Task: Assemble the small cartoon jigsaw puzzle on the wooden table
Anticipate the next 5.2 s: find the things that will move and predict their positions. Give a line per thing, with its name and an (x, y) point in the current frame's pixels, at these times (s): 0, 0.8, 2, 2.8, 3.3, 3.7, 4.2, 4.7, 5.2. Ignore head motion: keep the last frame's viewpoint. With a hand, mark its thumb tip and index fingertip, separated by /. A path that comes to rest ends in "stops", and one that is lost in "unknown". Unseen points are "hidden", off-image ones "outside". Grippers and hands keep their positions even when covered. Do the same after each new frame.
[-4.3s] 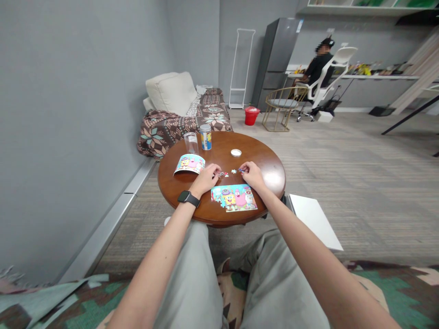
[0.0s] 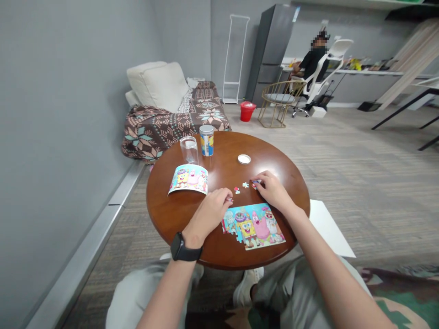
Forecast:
pale blue patterned puzzle piece: (231, 199) (231, 194) (241, 200) (241, 204) (231, 196) stops
left hand: (230, 200)/(231, 201) (228, 194)/(236, 195) (240, 205)/(239, 204) (240, 205)/(240, 204) (227, 196)/(230, 198) (226, 198)/(229, 198) (226, 198)/(231, 199) stops
right hand: (256, 182)/(250, 181) (240, 204)/(227, 198) (242, 203)/(240, 202) (242, 206)/(245, 206) (239, 192)/(231, 189) (241, 193)/(234, 191) (245, 189)/(240, 190) (255, 186)/(251, 181) (250, 189)/(249, 189)

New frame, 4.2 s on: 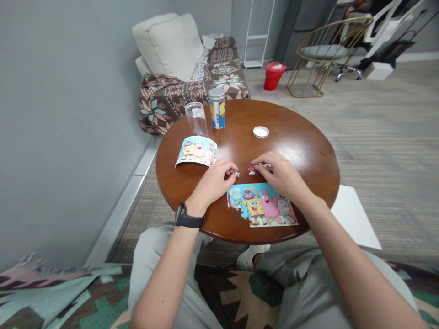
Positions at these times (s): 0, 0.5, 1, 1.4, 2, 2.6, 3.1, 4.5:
mint green puzzle piece: (259, 161) (259, 161) (262, 167) (254, 172) stops
right hand: (257, 166)/(251, 166) (268, 164)/(265, 158) (262, 166)/(262, 166) (254, 171)/(252, 171) (256, 169)/(252, 169) (267, 163)/(267, 159) (267, 167)/(264, 164) (266, 169)/(261, 166)

